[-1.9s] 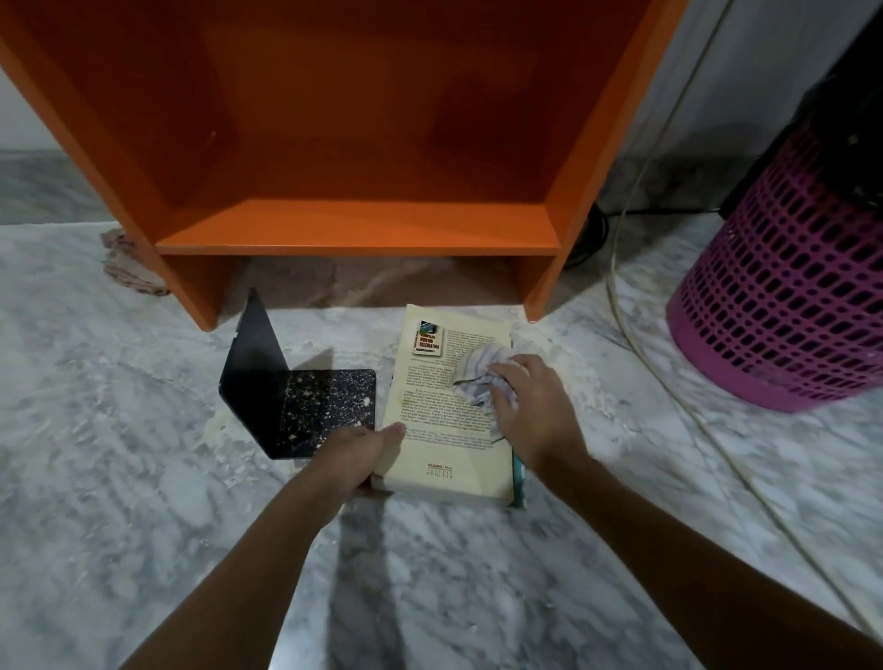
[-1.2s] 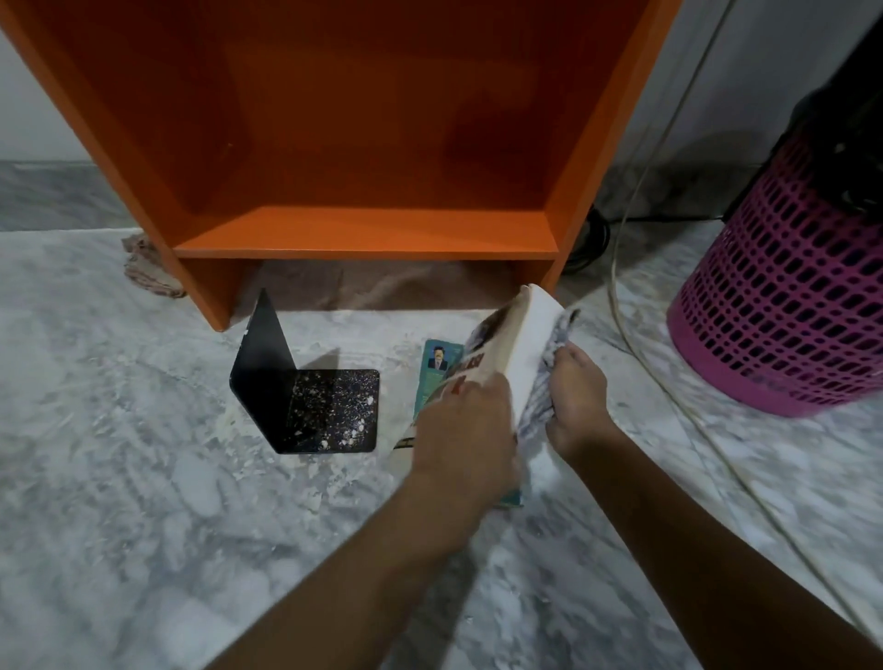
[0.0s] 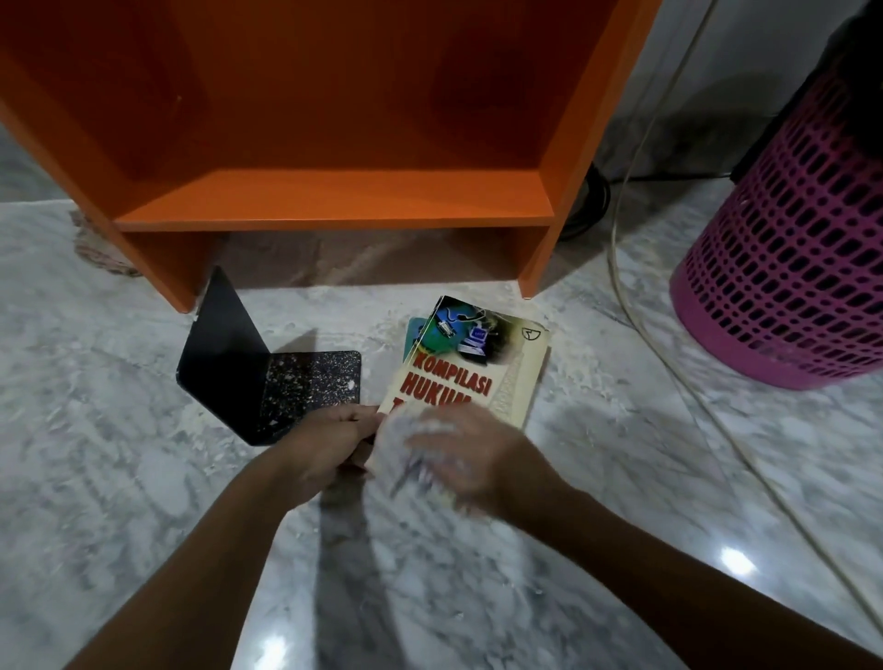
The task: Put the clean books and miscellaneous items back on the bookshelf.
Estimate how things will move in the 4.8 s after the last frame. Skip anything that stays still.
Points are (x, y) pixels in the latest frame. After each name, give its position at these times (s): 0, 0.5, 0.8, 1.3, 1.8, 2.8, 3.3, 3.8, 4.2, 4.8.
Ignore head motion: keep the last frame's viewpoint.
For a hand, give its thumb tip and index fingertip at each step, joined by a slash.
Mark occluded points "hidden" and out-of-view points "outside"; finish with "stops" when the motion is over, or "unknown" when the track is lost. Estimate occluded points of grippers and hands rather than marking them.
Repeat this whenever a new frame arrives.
cream book with red title: (459, 390) (462, 407) (464, 408) (467, 401) (452, 410) (383, 51) outside outside outside outside
checkered cleaning cloth: (407, 449) (378, 408) (435, 306) (501, 366) (510, 362) hidden hidden outside outside outside
left hand: (385, 420)/(397, 422) (383, 439)/(384, 446) (386, 439)/(391, 448) (387, 437)/(388, 448) (423, 409)/(430, 429) unknown
right hand: (429, 455)/(413, 442) (385, 404)/(368, 391) (436, 284)/(431, 280) (510, 368)/(516, 345) (517, 360)/(532, 341) unknown

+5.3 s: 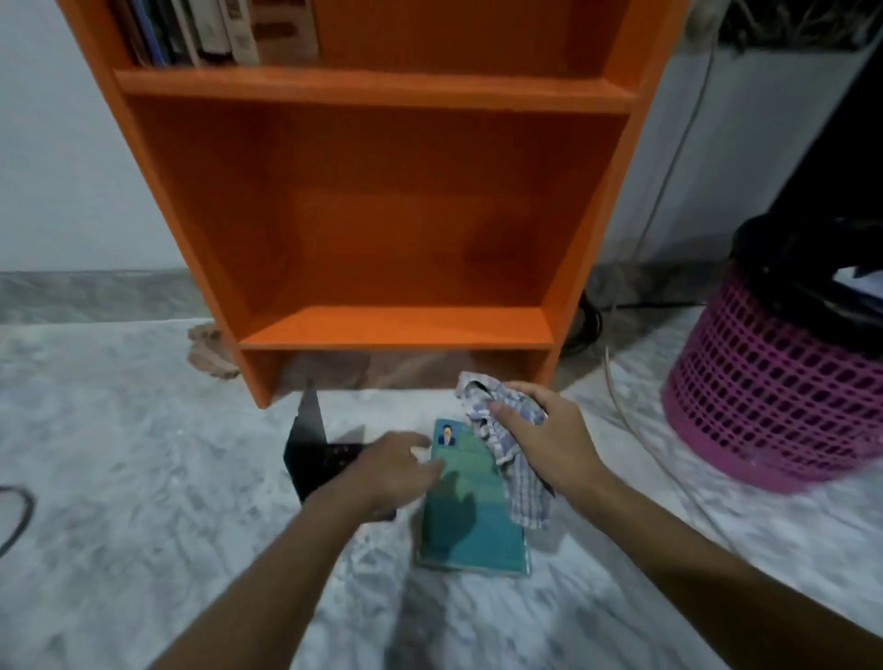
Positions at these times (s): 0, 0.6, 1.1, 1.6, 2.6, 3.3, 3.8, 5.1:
teal green book: (473, 497) (473, 497) (473, 497) (473, 497) (467, 497) (456, 487) (460, 492) (457, 514)
checkered cleaning cloth: (505, 439) (480, 487) (431, 480) (454, 458) (495, 481) (540, 459) (421, 560) (441, 436)
left hand: (447, 458)/(432, 444) (421, 555)/(438, 547) (424, 540)/(427, 534) (426, 539)/(431, 530) (437, 521)/(423, 537) (477, 535)/(477, 513) (396, 508)/(398, 516) (404, 527)/(405, 521)
right hand: (490, 398)/(496, 382) (492, 489)/(484, 476) (431, 463)/(419, 457) (467, 451)/(457, 437) (505, 481)/(511, 463) (547, 426)/(553, 414) (445, 565)/(430, 557) (450, 435)/(437, 425)

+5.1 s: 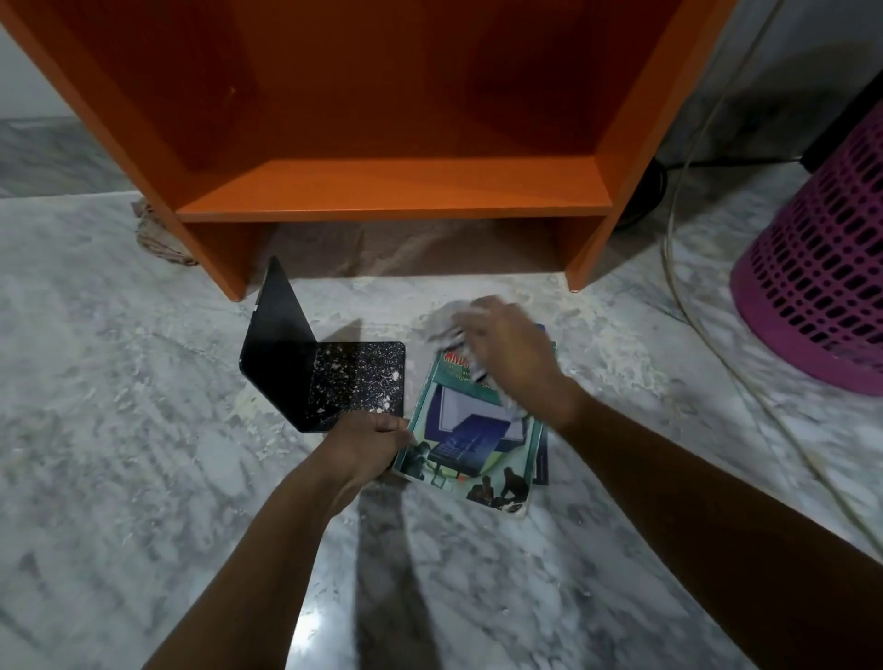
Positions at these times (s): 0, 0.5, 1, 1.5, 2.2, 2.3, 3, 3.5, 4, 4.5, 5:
teal green book: (476, 421) (482, 412) (492, 328) hidden outside outside outside outside outside hidden hidden
checkered cleaning cloth: (455, 332) (511, 379) (550, 274) hidden outside outside hidden hidden (555, 22) (561, 372) (493, 346)
left hand: (413, 436)/(414, 428) (467, 387)/(455, 409) (479, 278)/(488, 285) unknown
right hand: (467, 330)/(450, 319) (525, 378)/(527, 351) (563, 257)/(560, 223) unknown

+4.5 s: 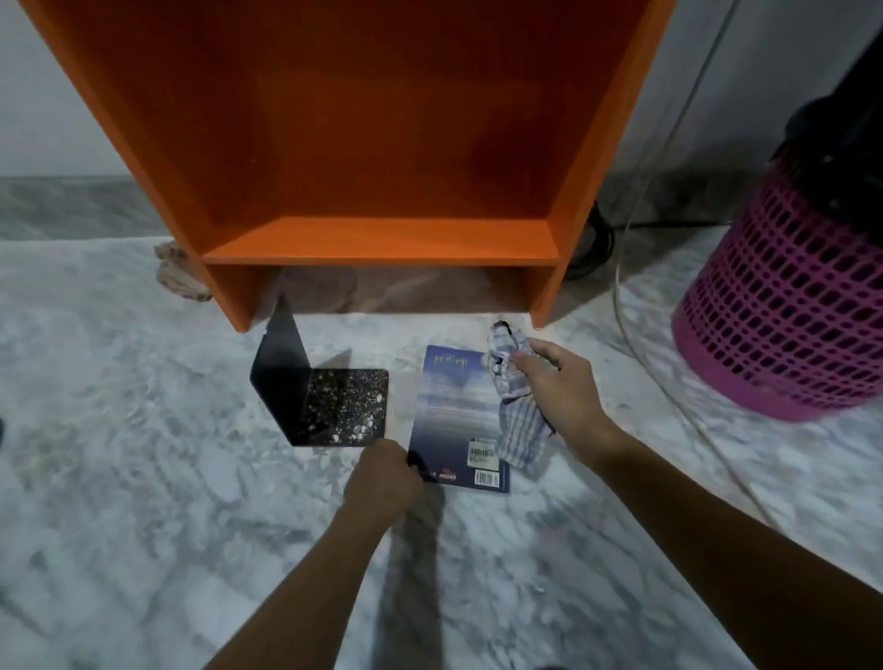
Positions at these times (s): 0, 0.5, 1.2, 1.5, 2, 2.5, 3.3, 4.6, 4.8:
blue paperback book: (462, 417) (462, 417) (462, 417) (462, 417) (462, 417) (464, 414) (455, 380) (415, 399) (410, 392)
checkered cleaning cloth: (515, 391) (465, 374) (439, 343) (449, 388) (475, 371) (547, 383) (542, 389) (453, 306) (479, 296)
left hand: (409, 471)/(401, 487) (405, 480)/(405, 479) (410, 473)/(408, 473) (410, 473)/(408, 477) (408, 474)/(406, 478) (501, 438)/(443, 395) (469, 412)/(436, 384) (391, 404)/(404, 362) (382, 411)/(398, 362)
right hand: (513, 347)/(508, 342) (481, 370)/(470, 361) (448, 337)/(440, 326) (461, 385)/(448, 376) (487, 366)/(477, 358) (554, 350)/(560, 338) (551, 358)/(555, 348) (465, 301)/(463, 275) (495, 288)/(492, 266)

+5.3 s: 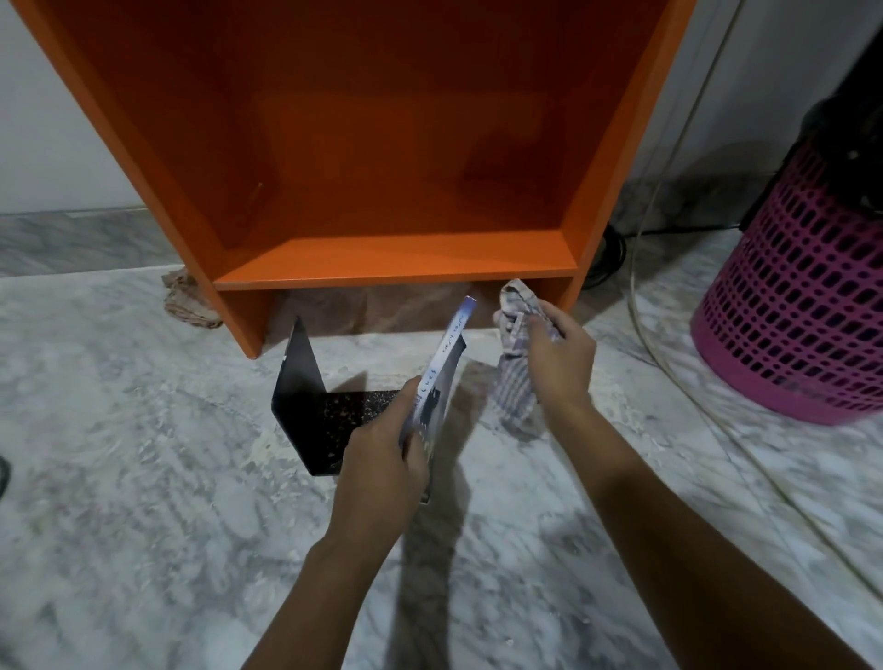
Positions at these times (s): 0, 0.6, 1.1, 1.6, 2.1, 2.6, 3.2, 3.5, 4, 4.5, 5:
blue paperback book: (440, 390) (442, 395) (455, 411) (428, 368) (425, 342) (417, 344) (387, 378) (385, 374) (385, 391) (389, 367) hidden
checkered cleaning cloth: (517, 345) (520, 380) (490, 361) (412, 382) (350, 458) (501, 432) (480, 418) (369, 460) (472, 385) (485, 393) (486, 12)
left hand: (413, 429)/(422, 369) (412, 408)/(409, 367) (440, 355)/(437, 368) (410, 323)/(412, 337) (407, 300)/(406, 303) (391, 298)/(391, 301) (356, 330)/(353, 337) (346, 345)/(342, 350) (354, 338)/(351, 341) (362, 307)/(362, 311) outside
right hand: (534, 315)/(537, 301) (538, 348)/(532, 343) (499, 346)/(497, 326) (429, 391)/(410, 365) (370, 472)/(349, 465) (526, 404)/(530, 392) (494, 405)/(504, 382) (394, 474)/(375, 445) (487, 361)/(495, 339) (504, 357)/(504, 345) outside

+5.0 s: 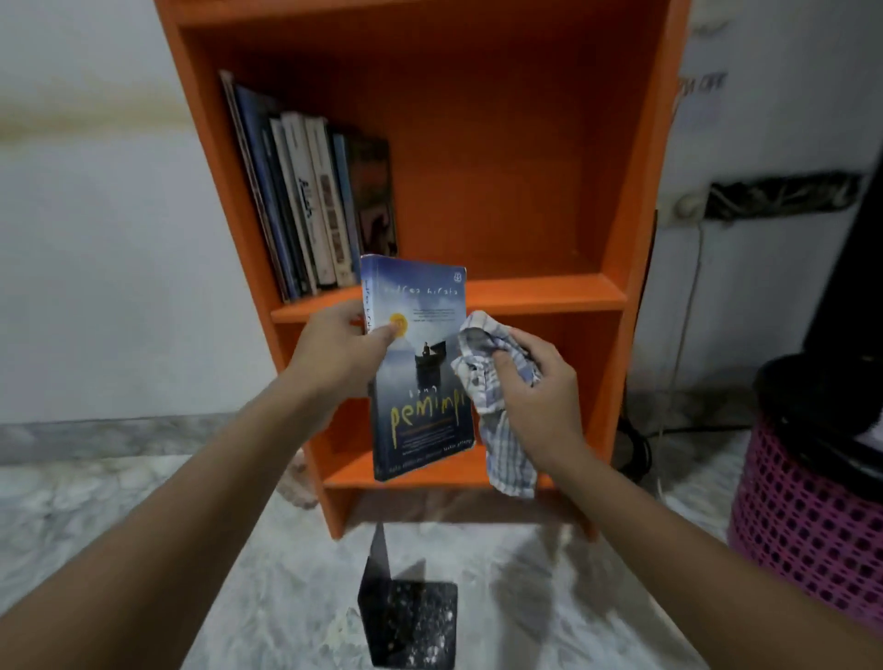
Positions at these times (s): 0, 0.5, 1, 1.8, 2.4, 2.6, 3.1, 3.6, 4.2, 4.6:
blue paperback book: (418, 366) (399, 158) (403, 168) (375, 167) (312, 253) (312, 253) hidden hidden hidden hidden
checkered cleaning cloth: (494, 391) (498, 218) (481, 221) (459, 232) (451, 453) (473, 529) (496, 590) (481, 540) (395, 598) (359, 658)
black metal bookend: (397, 611) (397, 611) (397, 611) (397, 611) (397, 611) (397, 611) (389, 614) (400, 567) (401, 536) (392, 544)
left hand: (404, 311)/(404, 305) (367, 169)/(368, 177) (397, 184)/(388, 127) (386, 205)/(388, 190) (396, 379)/(394, 373) (397, 491)/(378, 466) (371, 568)/(364, 581) (381, 513)/(377, 521) (374, 505)/(386, 497) (360, 503)/(371, 496)
right hand: (498, 350)/(497, 327) (495, 168)/(485, 151) (476, 179)/(469, 165) (455, 189)/(447, 178) (444, 404)/(443, 385) (462, 480)/(484, 455) (486, 541)/(497, 534) (482, 514)/(489, 485) (418, 609)/(413, 584) (384, 657)/(381, 642)

